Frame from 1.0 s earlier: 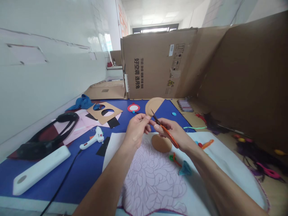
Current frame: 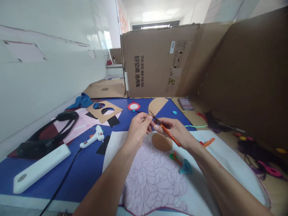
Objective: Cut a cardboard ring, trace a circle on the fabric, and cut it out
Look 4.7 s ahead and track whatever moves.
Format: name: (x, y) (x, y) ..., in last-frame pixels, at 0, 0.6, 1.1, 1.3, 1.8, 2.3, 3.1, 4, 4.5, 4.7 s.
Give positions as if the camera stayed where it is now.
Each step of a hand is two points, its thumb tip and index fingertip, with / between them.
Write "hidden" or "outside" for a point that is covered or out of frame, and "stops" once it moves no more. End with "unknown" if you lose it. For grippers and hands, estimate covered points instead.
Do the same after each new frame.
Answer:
right hand: (152, 127)/(158, 131) (153, 127)/(157, 132) (153, 127)/(155, 131) (153, 127)/(156, 132) (153, 127)/(157, 132) (153, 129)/(160, 132) stops

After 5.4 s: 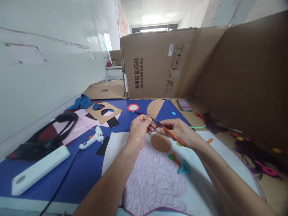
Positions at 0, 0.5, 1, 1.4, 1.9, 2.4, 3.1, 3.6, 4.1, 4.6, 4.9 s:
orange-handled scissors: (164, 128) (164, 128) (165, 129) (181, 116) (174, 121) (171, 122) (169, 122) (178, 117) (176, 118) (170, 122) (170, 120)
brown cardboard disc: (154, 108) (155, 109) (149, 107) (161, 118) (159, 121) (158, 121) (158, 125) (160, 119) (157, 123) (158, 135) (153, 126)
left hand: (152, 118)/(152, 122) (153, 119)/(151, 122) (147, 117)/(146, 119) (154, 126)/(153, 128) (152, 127)/(152, 129) (151, 127)/(151, 129) (151, 129)/(151, 128) (160, 120)/(154, 120) (158, 120)/(152, 120) (160, 130)/(155, 131) (158, 122)/(156, 119)
right hand: (154, 131)/(160, 135) (155, 132)/(160, 135) (156, 134)/(161, 134) (167, 117)/(172, 112) (165, 121)/(165, 115) (164, 122)/(162, 117) (162, 124)/(162, 120) (164, 120)/(168, 114) (163, 121)/(166, 115) (159, 128)/(162, 120) (158, 124)/(162, 118)

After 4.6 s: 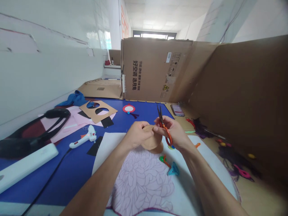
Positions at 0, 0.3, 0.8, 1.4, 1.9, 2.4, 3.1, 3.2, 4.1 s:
orange-handled scissors: (164, 126) (164, 124) (167, 123) (158, 129) (158, 129) (156, 129) stops
brown cardboard disc: (151, 137) (147, 128) (140, 119) (135, 116) (136, 117) (134, 117) stops
left hand: (154, 133)/(149, 134) (153, 125)/(150, 122) (147, 118)/(143, 112) (141, 114)/(136, 109) (141, 114)/(137, 110) (140, 113)/(135, 110) (138, 113)/(133, 111) stops
right hand: (153, 131)/(156, 123) (153, 127)/(157, 122) (156, 120)/(156, 123) (148, 129)/(152, 136) (148, 128)/(154, 137) (145, 130)/(157, 138) (142, 131)/(156, 139) stops

